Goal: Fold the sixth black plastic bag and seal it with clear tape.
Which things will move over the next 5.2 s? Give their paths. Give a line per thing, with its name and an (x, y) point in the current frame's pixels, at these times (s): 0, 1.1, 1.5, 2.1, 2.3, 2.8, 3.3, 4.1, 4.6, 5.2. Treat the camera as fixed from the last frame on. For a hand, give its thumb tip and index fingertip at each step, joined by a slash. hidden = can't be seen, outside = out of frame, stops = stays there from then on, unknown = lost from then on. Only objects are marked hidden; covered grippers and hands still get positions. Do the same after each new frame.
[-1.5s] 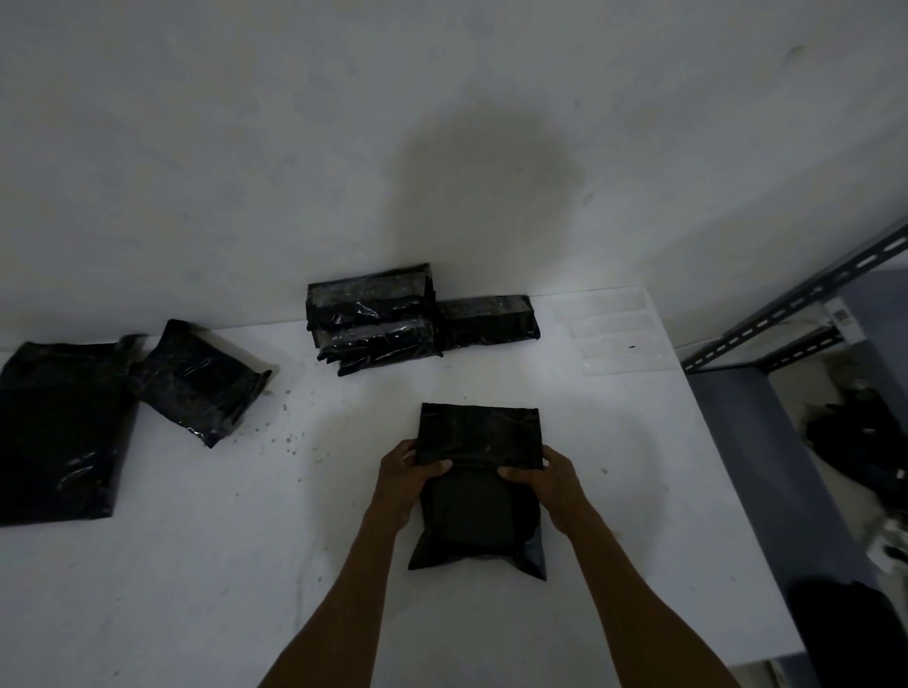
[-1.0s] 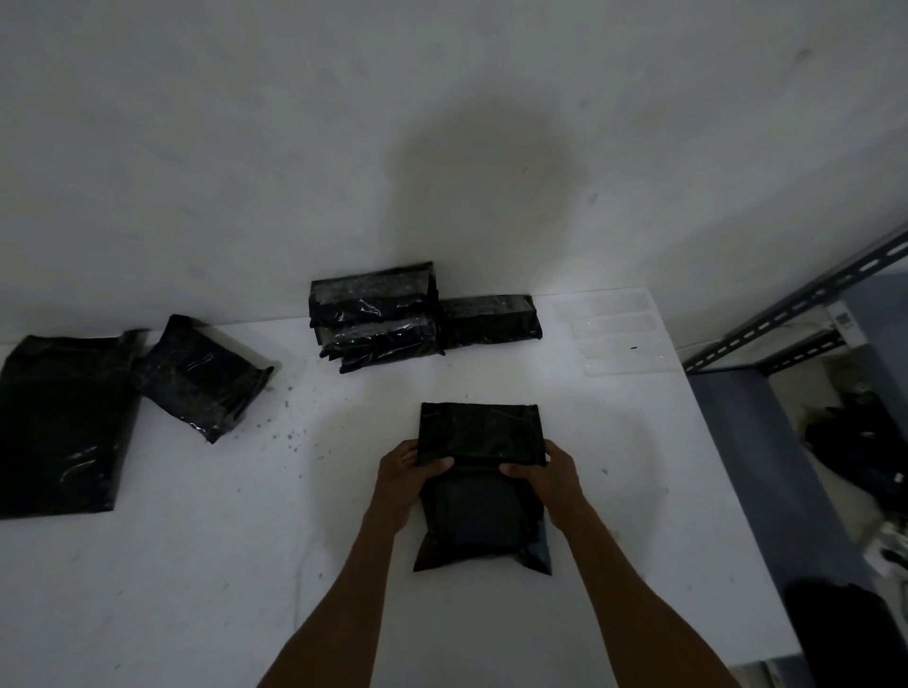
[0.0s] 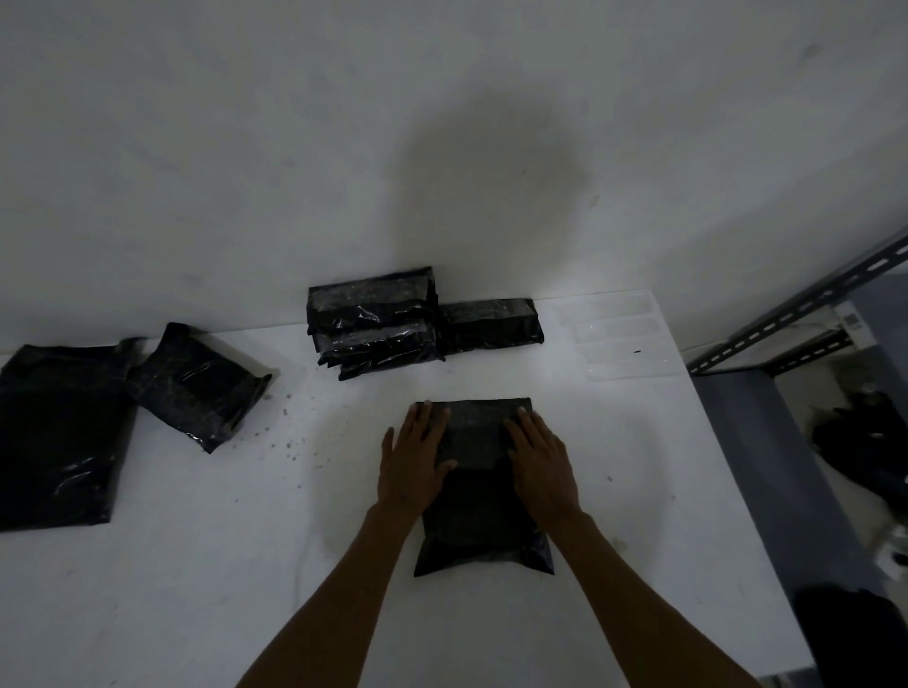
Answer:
wide black plastic bag: (480, 485) (486, 477) (487, 479) (487, 487) (489, 490) (492, 521) (492, 522) (486, 524) stops
left hand: (456, 460)/(441, 408) (433, 468)/(425, 470) (455, 466)/(441, 463) (443, 470)/(438, 454) (435, 472)/(434, 461) (409, 498)/(434, 493) (493, 549)/(489, 532) (481, 524)/(477, 507) (435, 465)/(416, 451) (435, 467)/(409, 456)
right hand: (510, 455)/(512, 421) (527, 456)/(542, 454) (506, 468)/(531, 447) (525, 464)/(528, 453) (534, 469)/(539, 458) (578, 506)/(558, 500) (552, 497)/(565, 485) (520, 521)/(523, 498) (504, 549)/(513, 516) (507, 548)/(516, 514)

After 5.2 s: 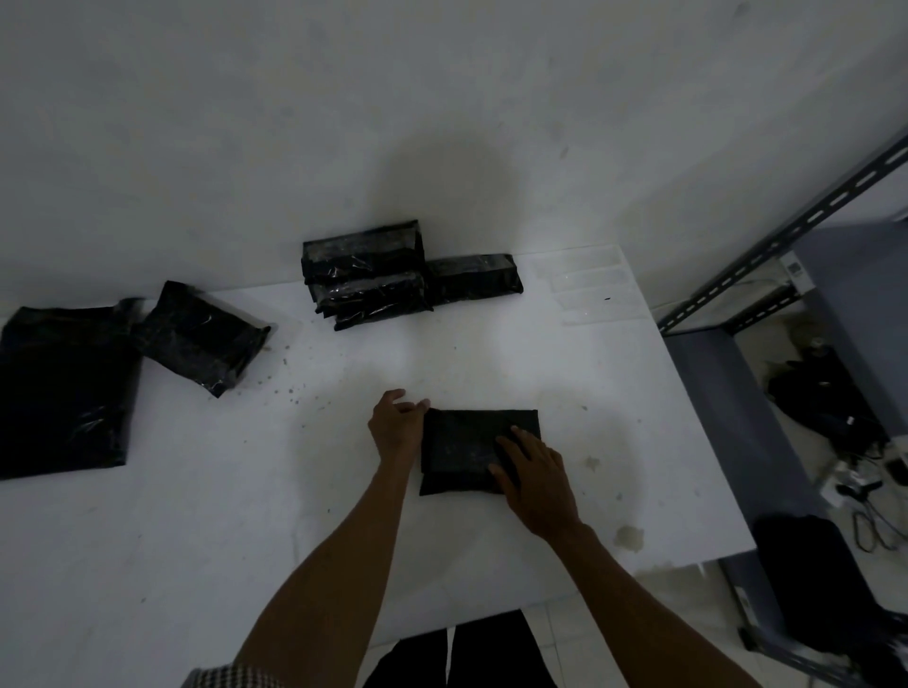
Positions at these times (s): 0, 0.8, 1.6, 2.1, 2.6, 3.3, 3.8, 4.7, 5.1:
wide black plastic bag: (480, 451) (480, 450) (479, 449) (482, 449) (482, 447) (483, 372) (488, 349) stops
left hand: (429, 400)/(403, 394) (434, 458)/(409, 442) (436, 465)/(414, 449) (460, 492)/(464, 466) (449, 498)/(467, 477) (458, 414)/(468, 393) (472, 392)/(474, 371) (477, 381)/(475, 369) (478, 383)/(476, 366)
right hand: (495, 463)/(502, 437) (543, 455)/(557, 452) (512, 475)/(510, 451) (499, 501)/(496, 471) (514, 502)/(498, 469) (510, 412)/(498, 387) (589, 341)/(596, 327) (644, 309)/(652, 312) (628, 315)/(627, 316)

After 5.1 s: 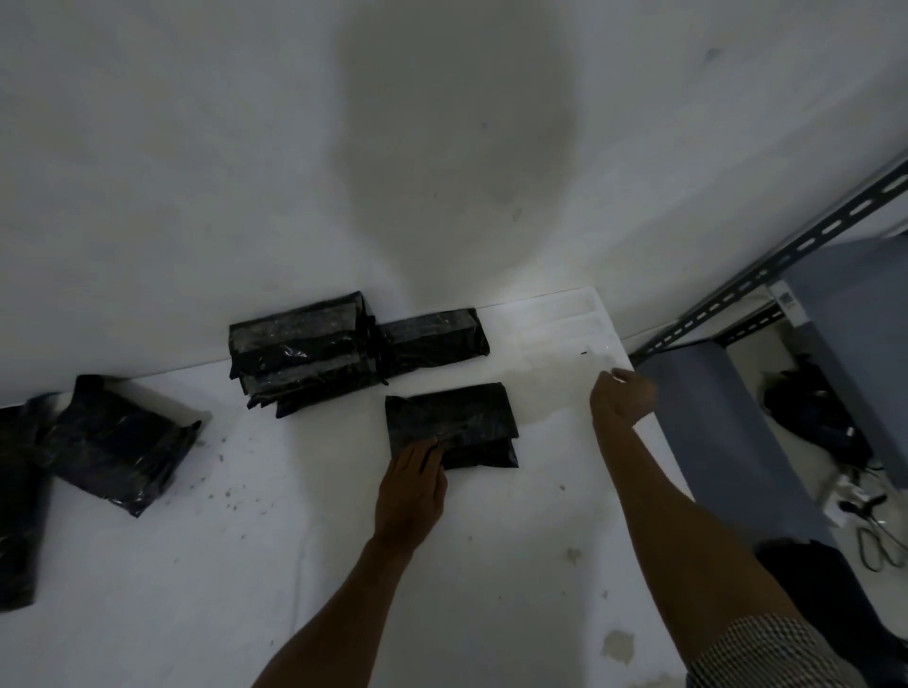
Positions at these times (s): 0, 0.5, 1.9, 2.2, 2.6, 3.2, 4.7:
clear tape strip: (575, 374) (557, 379) (487, 385) (485, 383) (480, 374) (482, 377) (452, 435)
left hand: (438, 472)/(436, 450) (432, 490)/(434, 455) (455, 433)/(440, 417) (468, 439)/(436, 399) (441, 424)/(437, 404) (458, 439)/(443, 403) (399, 444)/(390, 441)
right hand: (604, 380)/(604, 379) (586, 391)/(585, 403) (514, 355)/(532, 383) (514, 346)/(531, 372) (520, 347)/(535, 373) (525, 354)/(541, 382) (512, 430)/(516, 434)

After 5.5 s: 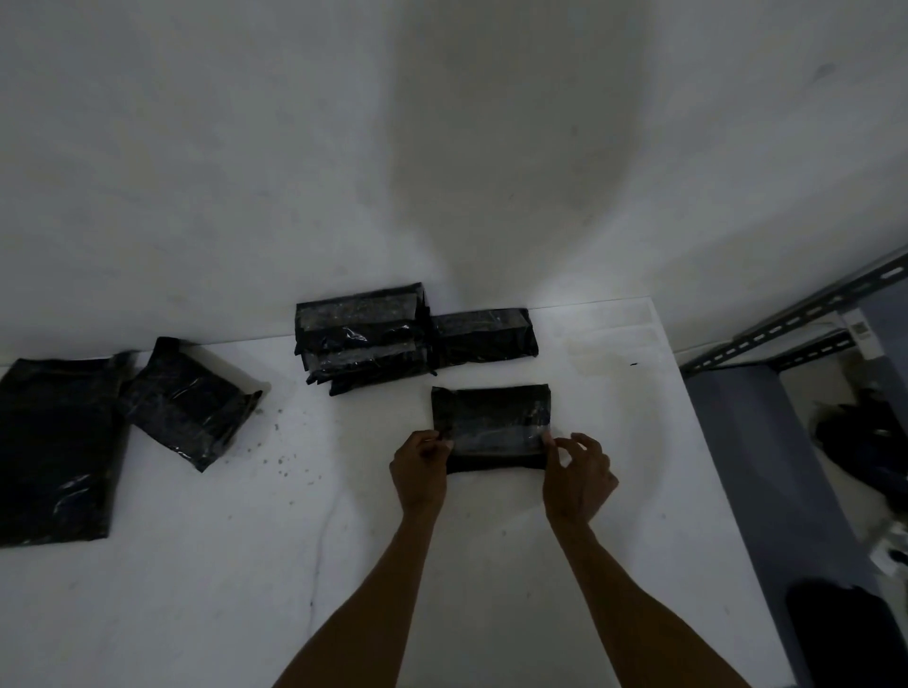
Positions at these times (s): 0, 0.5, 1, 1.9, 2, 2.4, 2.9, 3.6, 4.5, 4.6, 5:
left hand: (448, 443)/(442, 438) (460, 441)/(454, 430) (446, 458)/(458, 435) (457, 457)/(466, 436) (476, 456)/(477, 436) (466, 460)/(472, 436) (470, 455)/(474, 432) (466, 456)/(471, 439) (478, 484)/(471, 439) (480, 485)/(473, 441) (481, 487)/(463, 437)
right hand: (550, 442)/(558, 443) (535, 442)/(537, 429) (520, 459)/(527, 435) (527, 458)/(532, 436) (517, 451)/(524, 435) (522, 457)/(523, 440) (508, 458)/(512, 440) (501, 452)/(509, 439) (522, 483)/(540, 445) (515, 479)/(536, 442) (515, 478)/(539, 439)

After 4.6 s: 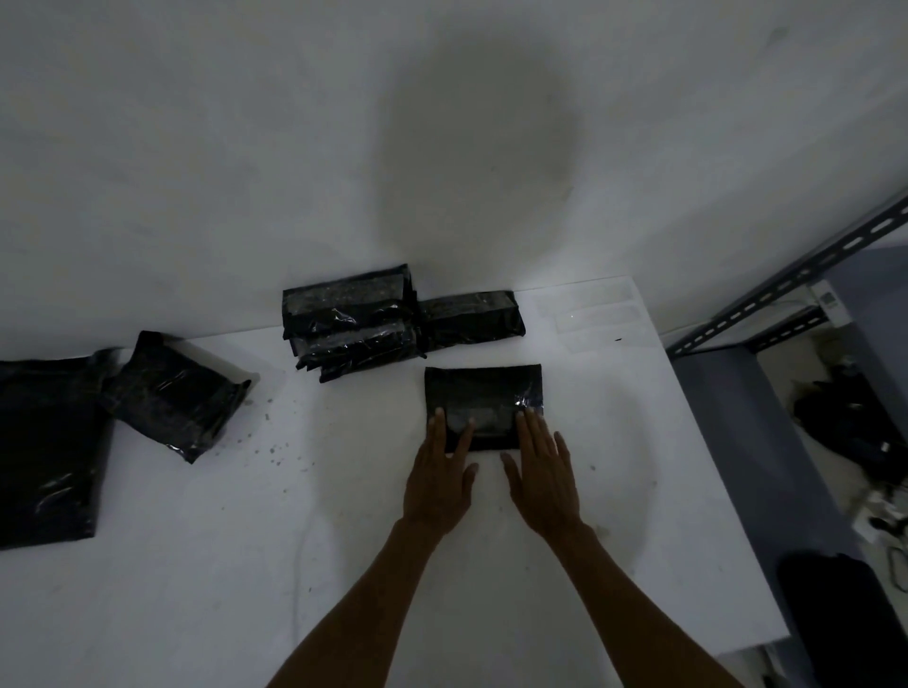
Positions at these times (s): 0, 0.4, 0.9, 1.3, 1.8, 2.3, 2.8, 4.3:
left hand: (475, 462)/(466, 418) (476, 463)/(456, 414) (467, 453)/(461, 420) (460, 431)/(459, 418) (460, 435)/(459, 416) (463, 433)/(461, 411) (420, 414)/(411, 385) (418, 413)/(407, 382)
right hand: (509, 453)/(527, 416) (508, 451)/(530, 413) (507, 439)/(512, 418) (497, 428)/(500, 416) (490, 431)/(496, 417) (491, 434)/(493, 412) (462, 441)/(468, 384) (469, 433)/(476, 367)

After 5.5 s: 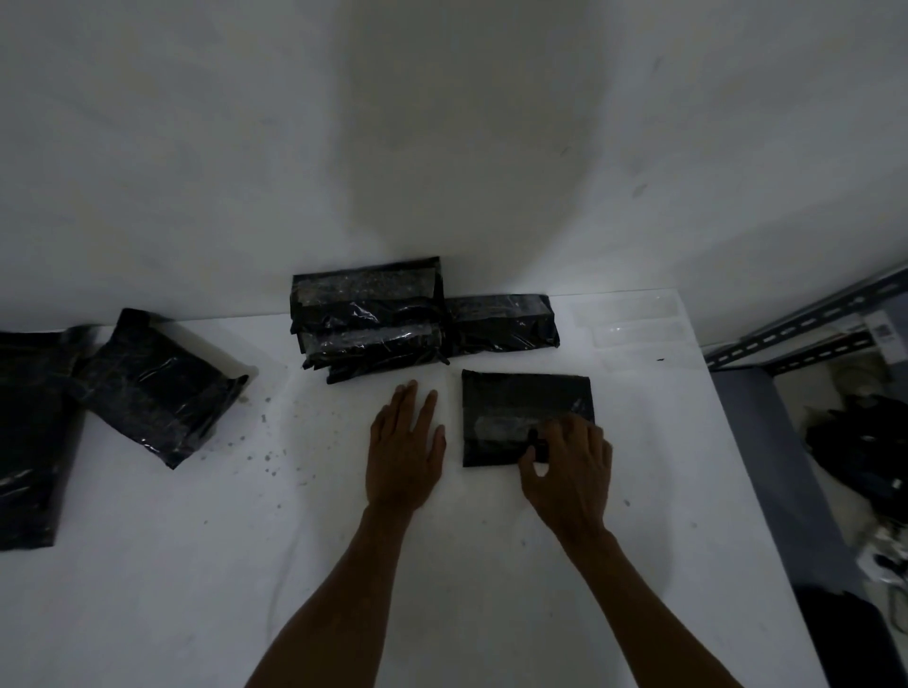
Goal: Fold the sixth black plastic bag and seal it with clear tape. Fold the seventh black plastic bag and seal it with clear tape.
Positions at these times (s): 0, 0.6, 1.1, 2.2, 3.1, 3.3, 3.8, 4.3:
wide black plastic bag: (528, 418) (524, 412) (514, 328) stops
narrow black plastic bag: (157, 387) (157, 387) (157, 387) (200, 434) (481, 535) (485, 528) (496, 519) (500, 531)
clear tape strip: (525, 430) (521, 424) (510, 338) (517, 335) stops
left hand: (436, 428)/(425, 392) (437, 427)/(426, 391) (438, 426)/(426, 390) (270, 493)/(220, 445) (447, 481)/(433, 479) (460, 471)/(440, 493) (455, 449)/(457, 465) (461, 451)/(462, 461)
right hand: (521, 453)/(538, 421) (522, 459)/(506, 373) (500, 364)/(488, 312) (437, 467)/(453, 428) (505, 485)/(520, 474) (503, 467)/(502, 474) (524, 443)/(522, 449) (516, 449)/(519, 444)

